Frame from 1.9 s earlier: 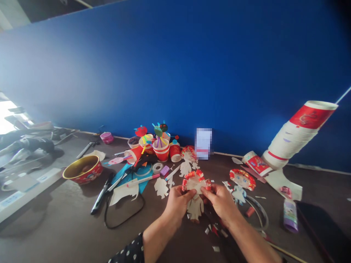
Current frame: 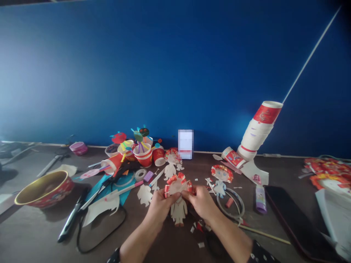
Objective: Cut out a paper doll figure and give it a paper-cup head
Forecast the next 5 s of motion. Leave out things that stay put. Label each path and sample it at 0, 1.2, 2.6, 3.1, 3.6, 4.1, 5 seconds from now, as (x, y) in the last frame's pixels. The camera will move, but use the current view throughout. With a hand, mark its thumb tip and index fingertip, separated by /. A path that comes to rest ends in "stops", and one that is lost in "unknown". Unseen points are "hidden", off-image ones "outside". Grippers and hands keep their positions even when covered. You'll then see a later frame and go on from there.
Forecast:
white paper doll with red-fringed paper-cup head: (178, 194) (171, 188) (185, 208) (187, 215) stops
white marker with orange end: hidden (199, 199) (221, 198) (219, 210) (205, 214) (205, 212) (200, 211)
left hand: (182, 191)/(182, 193) (173, 188)/(172, 190) (186, 205)/(186, 210) (192, 231)/(187, 226) (195, 249)/(194, 221) (195, 251)/(194, 222) (193, 248)/(194, 229)
right hand: (182, 190)/(178, 192) (204, 184)/(205, 189) (211, 195)/(209, 192) (204, 203)/(203, 207) (193, 212)/(193, 212) (191, 210)/(194, 210) (188, 208)/(191, 212)

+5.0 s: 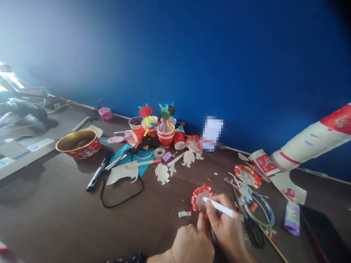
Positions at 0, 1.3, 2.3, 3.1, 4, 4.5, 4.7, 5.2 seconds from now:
white marker with orange end: (220, 207) (220, 208) (222, 205) (229, 211) (224, 208) stops
right hand: (208, 201)/(211, 206) (209, 201)/(210, 206) (210, 200)/(212, 205) (218, 204)/(219, 208) (213, 203)/(214, 207) stops

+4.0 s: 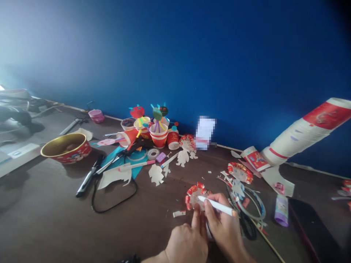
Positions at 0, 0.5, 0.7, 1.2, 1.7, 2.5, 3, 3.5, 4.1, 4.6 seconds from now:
white marker with orange end: (217, 205) (217, 205) (217, 205) (216, 207) (216, 205) (216, 205) (216, 206) (232, 208) (217, 205) (215, 205)
right hand: (207, 201)/(207, 205) (205, 201)/(207, 205) (205, 201)/(207, 205) (205, 202)/(206, 206) (205, 202)/(206, 204) (205, 201)/(206, 204) (205, 201)/(206, 204) (218, 201)/(219, 204) (207, 201)/(206, 204) (205, 201)/(205, 203)

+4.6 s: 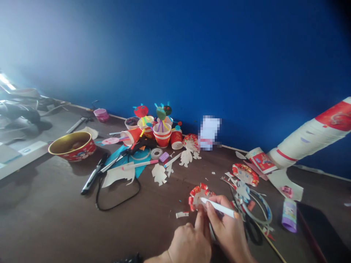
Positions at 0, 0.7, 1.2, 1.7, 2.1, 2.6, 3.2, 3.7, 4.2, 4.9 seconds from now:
white marker with orange end: (220, 207) (219, 208) (221, 209) (228, 209) (227, 208) (226, 208) (226, 209) (227, 207) (224, 208) (228, 206)
right hand: (209, 203)/(209, 205) (209, 202)/(209, 205) (210, 204)/(211, 207) (216, 202)/(217, 206) (216, 202)/(216, 205) (214, 202)/(215, 204) (214, 203)/(215, 206) (215, 202)/(215, 204) stops

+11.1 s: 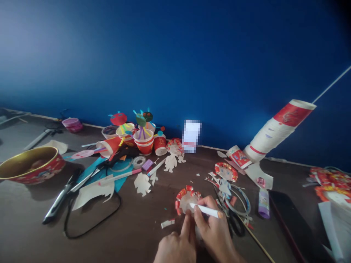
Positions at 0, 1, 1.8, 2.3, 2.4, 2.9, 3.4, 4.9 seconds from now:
left hand: (191, 241)/(193, 219) (193, 237)/(193, 217) (192, 238)/(191, 215) (195, 247)/(194, 219) stops

